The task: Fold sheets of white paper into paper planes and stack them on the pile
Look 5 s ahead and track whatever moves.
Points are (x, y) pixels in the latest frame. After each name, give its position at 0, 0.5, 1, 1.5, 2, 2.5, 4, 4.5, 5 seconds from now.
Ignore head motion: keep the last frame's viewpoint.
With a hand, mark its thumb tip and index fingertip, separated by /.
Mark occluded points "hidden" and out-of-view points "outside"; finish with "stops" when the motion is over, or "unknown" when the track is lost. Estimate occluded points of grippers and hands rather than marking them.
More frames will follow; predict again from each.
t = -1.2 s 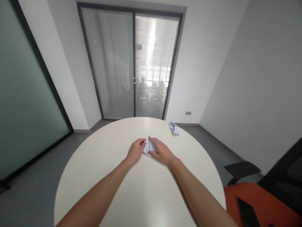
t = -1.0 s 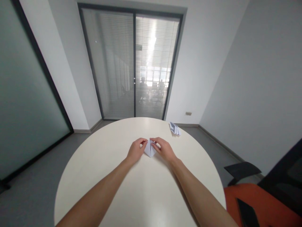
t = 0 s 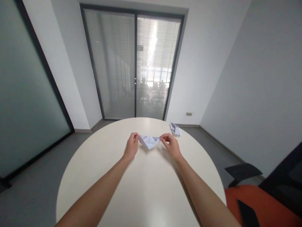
folded white paper sheet: (150, 142) (149, 138) (149, 146) (151, 149) (149, 150) (150, 150) (148, 149) (147, 148) (150, 149)
left hand: (138, 136)/(139, 136) (133, 133)/(134, 134) (140, 144)/(138, 135) (149, 154)/(152, 146) (148, 154)/(148, 145) (149, 153)/(149, 146) (148, 149)/(144, 142) (142, 149)/(140, 141) (149, 154)/(152, 147)
right hand: (161, 138)/(161, 138) (164, 137)/(163, 134) (160, 144)/(159, 143) (162, 145)/(158, 145) (151, 154)/(150, 145) (151, 152)/(153, 144) (151, 152)/(150, 144) (150, 151)/(150, 144) (153, 150)/(154, 143)

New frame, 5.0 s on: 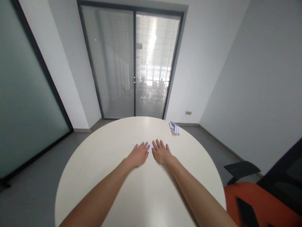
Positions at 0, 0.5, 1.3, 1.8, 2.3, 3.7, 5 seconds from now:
folded white paper sheet: (149, 148) (152, 147) (157, 133) (169, 122) (171, 123) (174, 128) (174, 123)
left hand: (148, 152)/(151, 146) (153, 157)/(153, 148) (142, 146)/(138, 136) (142, 146)/(139, 137) (142, 146)/(139, 137) (145, 147)/(143, 141) (145, 142)/(144, 138)
right hand: (152, 149)/(153, 141) (158, 149)/(159, 143) (164, 138)/(163, 138) (171, 128)/(168, 125) (168, 127)/(166, 123) (150, 147)/(153, 139) (168, 136)/(172, 130)

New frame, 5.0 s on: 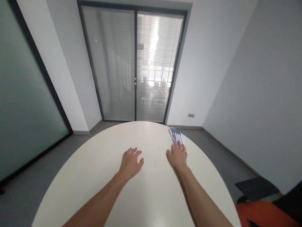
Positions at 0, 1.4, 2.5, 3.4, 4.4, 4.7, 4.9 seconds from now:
folded white paper sheet: (176, 136) (152, 135) (129, 155) (149, 160) (143, 160) (142, 164) (145, 165)
left hand: (142, 159)/(141, 152) (137, 150)/(136, 143) unknown
right hand: (169, 150)/(174, 142) (159, 145)/(160, 148) (148, 156)/(153, 158) (162, 155)/(167, 147) (174, 153)/(172, 153) (175, 155)/(172, 157) (180, 150)/(181, 155)

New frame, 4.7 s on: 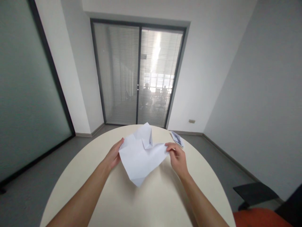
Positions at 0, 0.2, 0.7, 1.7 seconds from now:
folded white paper sheet: (142, 154) (145, 155) (140, 158) (145, 168)
left hand: (127, 139)/(131, 140) (127, 138)/(131, 139) (129, 142)/(132, 142) (125, 139)/(124, 142)
right hand: (171, 150)/(168, 151) (175, 145)/(175, 149) (158, 155)/(159, 146) (159, 162)/(154, 154)

